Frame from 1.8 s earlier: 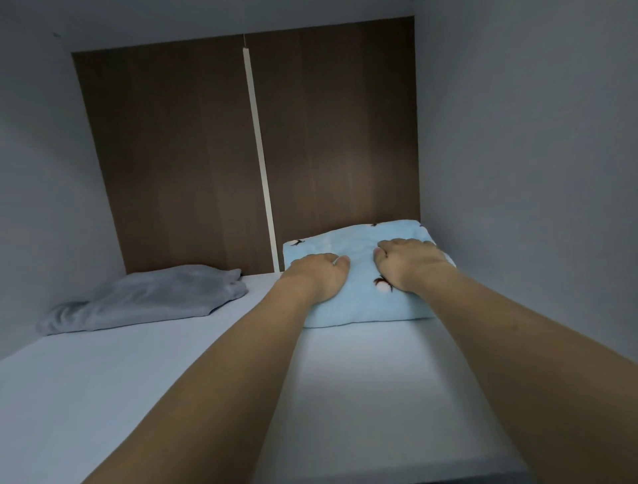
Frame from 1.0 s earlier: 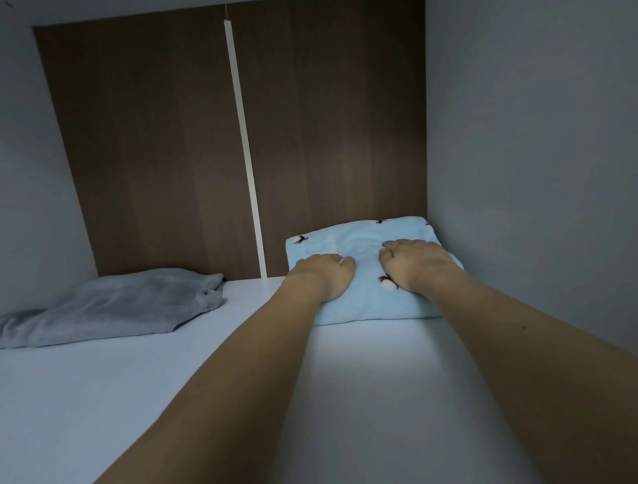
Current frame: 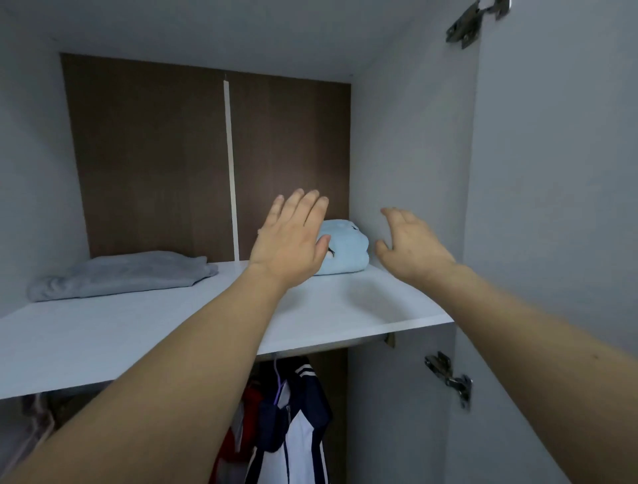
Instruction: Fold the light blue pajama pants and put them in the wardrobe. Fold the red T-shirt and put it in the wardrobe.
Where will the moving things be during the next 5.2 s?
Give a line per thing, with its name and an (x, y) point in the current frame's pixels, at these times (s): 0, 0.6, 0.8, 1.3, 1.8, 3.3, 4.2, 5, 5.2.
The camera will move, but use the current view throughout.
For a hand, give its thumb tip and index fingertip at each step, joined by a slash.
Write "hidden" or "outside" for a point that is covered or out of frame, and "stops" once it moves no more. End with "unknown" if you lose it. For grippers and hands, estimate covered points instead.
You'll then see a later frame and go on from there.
left hand: (326, 232)/(321, 195) outside unknown

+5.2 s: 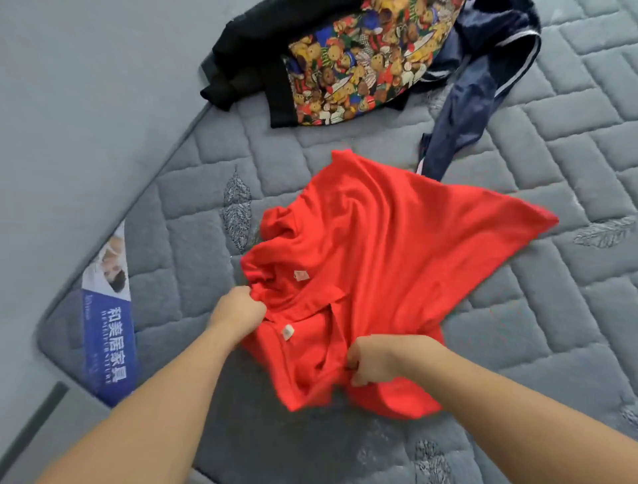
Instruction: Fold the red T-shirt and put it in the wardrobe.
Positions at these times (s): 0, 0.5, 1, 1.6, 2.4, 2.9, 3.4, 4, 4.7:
red polo T-shirt: (374, 274) (359, 305) (343, 300) outside (483, 388) (509, 386) (492, 375) (507, 372) (492, 347)
left hand: (255, 302)/(257, 307) (286, 333)/(260, 325) (263, 322)/(260, 325) unknown
right hand: (355, 380)/(360, 381) (264, 271)/(252, 239) (358, 244)/(359, 248) unknown

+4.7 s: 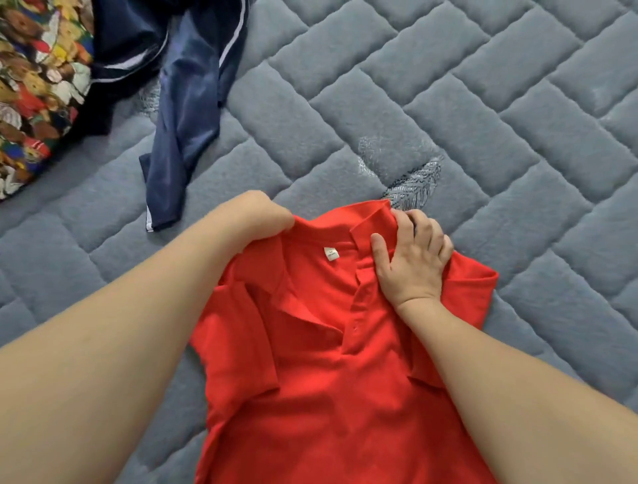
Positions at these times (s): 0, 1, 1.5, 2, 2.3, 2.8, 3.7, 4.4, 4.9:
red polo T-shirt: (344, 379) (335, 363) (334, 361) (339, 365) (342, 375) (341, 419) (343, 426) outside outside
left hand: (283, 227)/(267, 232) (302, 213)/(285, 226) (287, 207)/(289, 203) (317, 232)/(303, 216) (314, 211)/(310, 197) (301, 351)/(310, 283) (298, 336)/(308, 270) outside outside
right hand: (378, 234)/(400, 213) (385, 236)/(400, 225) (386, 236)/(400, 224) (388, 237)/(399, 227) (392, 234)/(399, 224) (384, 303)/(386, 262) (363, 314)/(373, 269) outside outside

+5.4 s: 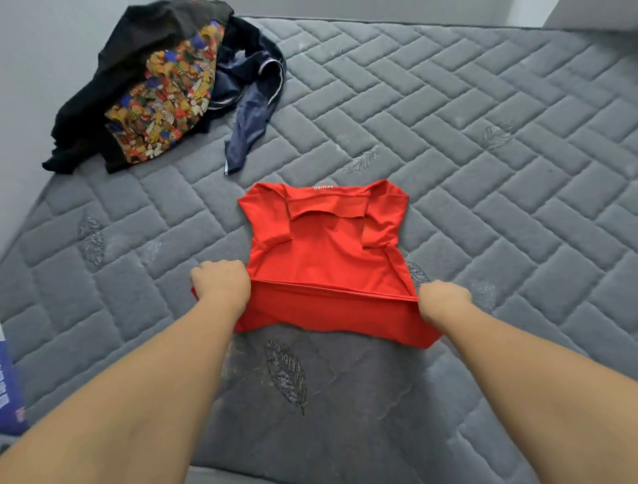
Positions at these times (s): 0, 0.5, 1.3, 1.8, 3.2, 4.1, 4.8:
red polo T-shirt: (327, 264) (325, 228) (313, 233) (309, 238) (305, 284) (282, 257) (288, 260)
left hand: (226, 275)/(228, 272) (251, 184)/(249, 182) (268, 208)/(244, 192) (274, 253)/(276, 254) (330, 351)/(313, 340) (233, 254)/(241, 258) (253, 244)/(244, 264)
right hand: (434, 303)/(426, 295) (413, 173)/(412, 171) (312, 202)/(322, 187) (271, 202)/(271, 200) (369, 252)/(360, 255) (295, 202)/(301, 202) (290, 221)/(318, 216)

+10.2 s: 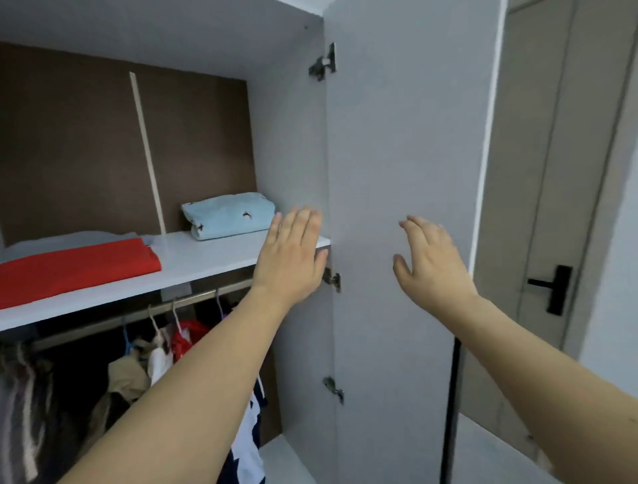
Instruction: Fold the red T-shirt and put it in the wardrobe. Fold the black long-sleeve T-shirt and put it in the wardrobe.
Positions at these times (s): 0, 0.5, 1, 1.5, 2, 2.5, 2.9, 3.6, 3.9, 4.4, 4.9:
left hand: (321, 250)/(313, 213) outside outside unknown
right hand: (400, 257)/(405, 226) outside outside unknown

